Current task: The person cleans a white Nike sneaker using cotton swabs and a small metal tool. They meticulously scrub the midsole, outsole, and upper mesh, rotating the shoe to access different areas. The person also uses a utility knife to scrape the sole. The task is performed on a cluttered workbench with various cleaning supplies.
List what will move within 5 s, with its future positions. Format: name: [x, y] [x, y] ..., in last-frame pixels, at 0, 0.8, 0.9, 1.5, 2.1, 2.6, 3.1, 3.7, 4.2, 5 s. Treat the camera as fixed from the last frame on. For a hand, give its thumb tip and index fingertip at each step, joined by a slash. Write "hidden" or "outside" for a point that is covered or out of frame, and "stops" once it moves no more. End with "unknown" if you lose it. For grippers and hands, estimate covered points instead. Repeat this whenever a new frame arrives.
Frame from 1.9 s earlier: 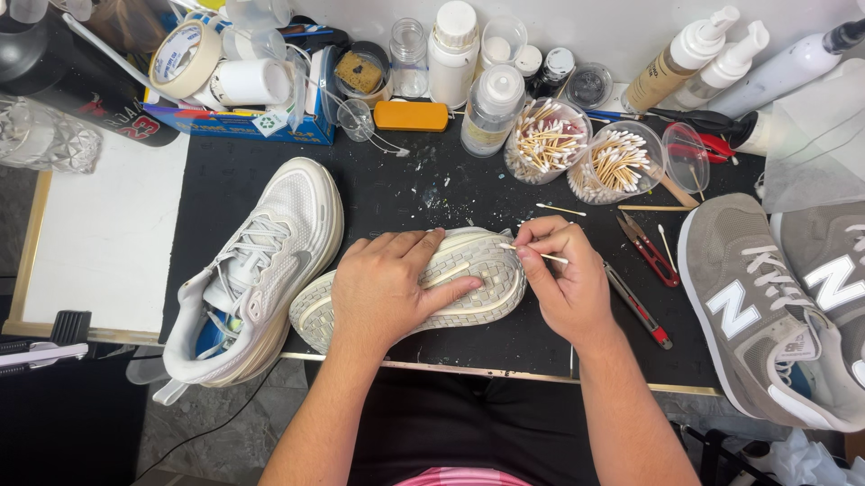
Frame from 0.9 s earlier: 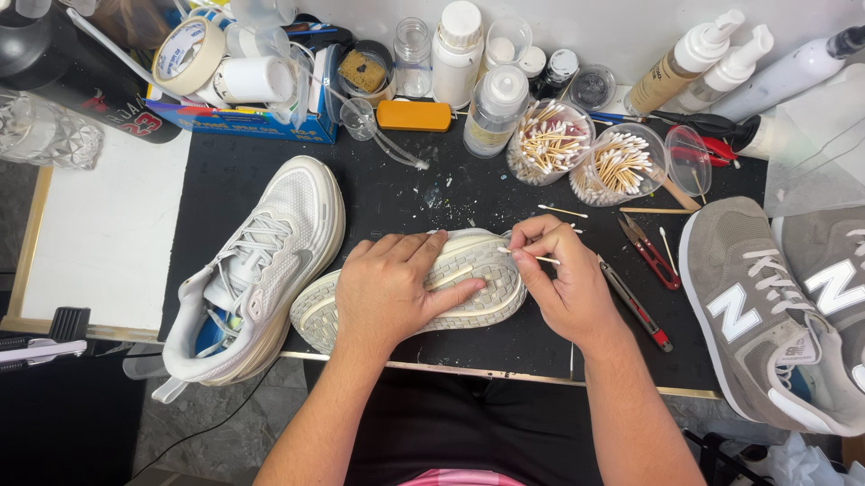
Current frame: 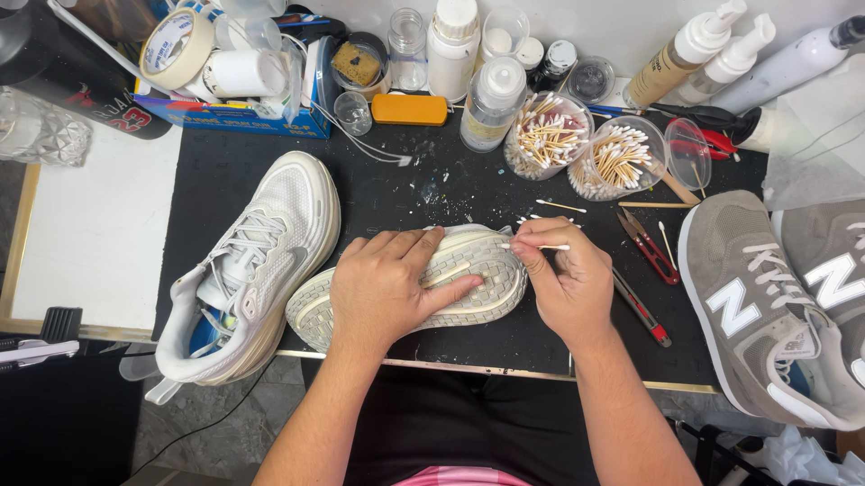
wooden cotton swab: [535, 247] [528, 250] [532, 250] [532, 249] [530, 249] [547, 237] [540, 238] [543, 241] [540, 242] [548, 262]
right hand: [516, 247]/[523, 241] [508, 244]/[520, 241] [511, 245]/[525, 243] [512, 245]/[522, 242] [508, 242]/[521, 240] [529, 237]/[537, 232] [520, 238]/[528, 233] [525, 238]/[532, 234] [521, 241]/[528, 235] [533, 263]/[541, 256]

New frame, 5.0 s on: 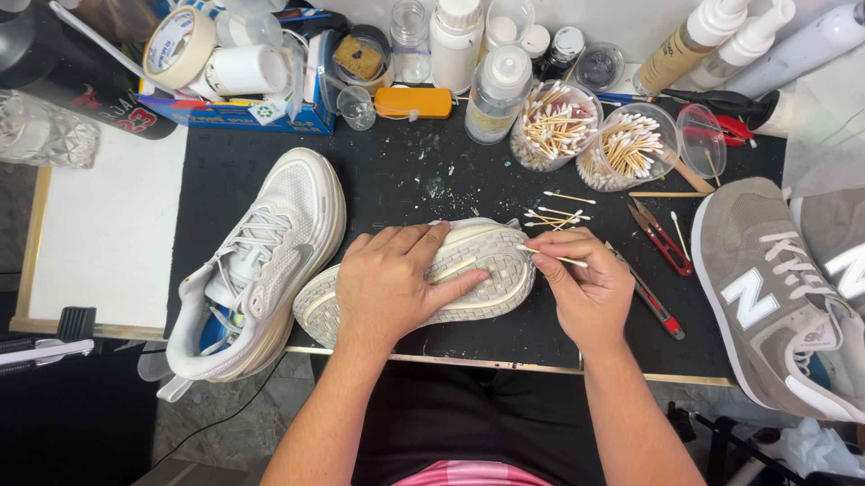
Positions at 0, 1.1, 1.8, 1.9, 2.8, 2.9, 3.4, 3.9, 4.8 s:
wooden cotton swab: [553, 257] [529, 254] [519, 252] [523, 250] [560, 235] stops
wooden cotton swab: hidden hidden hidden hidden hidden hidden [560, 98] [555, 242] [547, 61]
right hand: [537, 258]/[545, 250] [519, 258]/[522, 249] [513, 253]/[516, 243] [523, 229]/[525, 219] [554, 103]/[552, 100] [558, 99]/[552, 97] [548, 99]/[561, 89] [557, 244]/[558, 236] [535, 60]/[542, 57]

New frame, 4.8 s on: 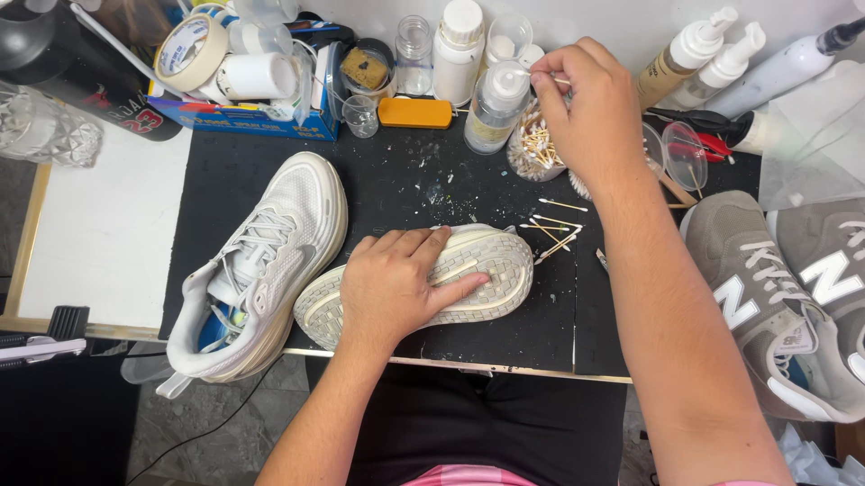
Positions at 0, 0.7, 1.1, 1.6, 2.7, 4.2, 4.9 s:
wooden cotton swab: [546, 78] [540, 228] [548, 255] [524, 258] [545, 252] [536, 247] [523, 252]
right hand: [535, 77]/[542, 75] [541, 231]/[540, 224] [544, 259]/[543, 249] [511, 266]/[516, 255] [534, 252]/[535, 243] [526, 248]/[527, 243] [511, 252]/[517, 249]

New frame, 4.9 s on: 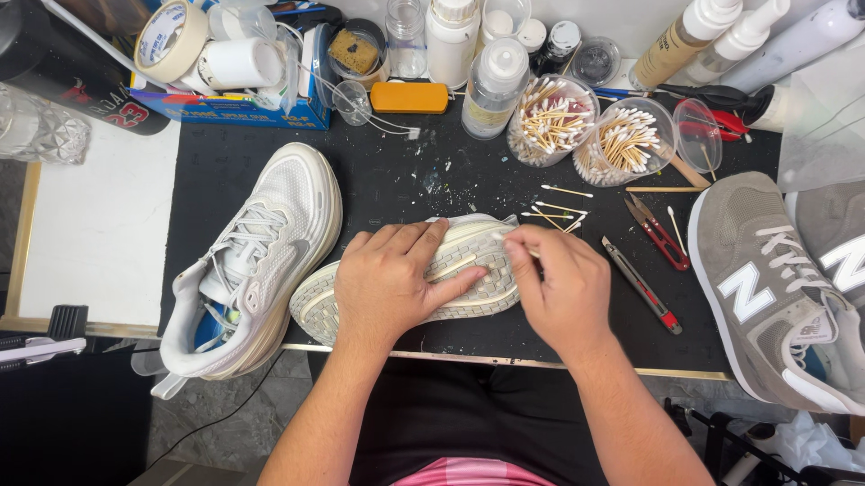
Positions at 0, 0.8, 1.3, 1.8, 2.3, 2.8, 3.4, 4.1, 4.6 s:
wooden cotton swab: [522, 243] [528, 247] [528, 241] [525, 252] [522, 250] [515, 247] [589, 115] [542, 232] [522, 245]
right hand: [509, 243]/[515, 240] [518, 243]/[517, 240] [512, 237]/[514, 230] [516, 252]/[517, 244] [511, 249]/[517, 243] [505, 250]/[506, 240] [570, 107]/[576, 108] [527, 233]/[525, 229] [510, 250]/[514, 241]

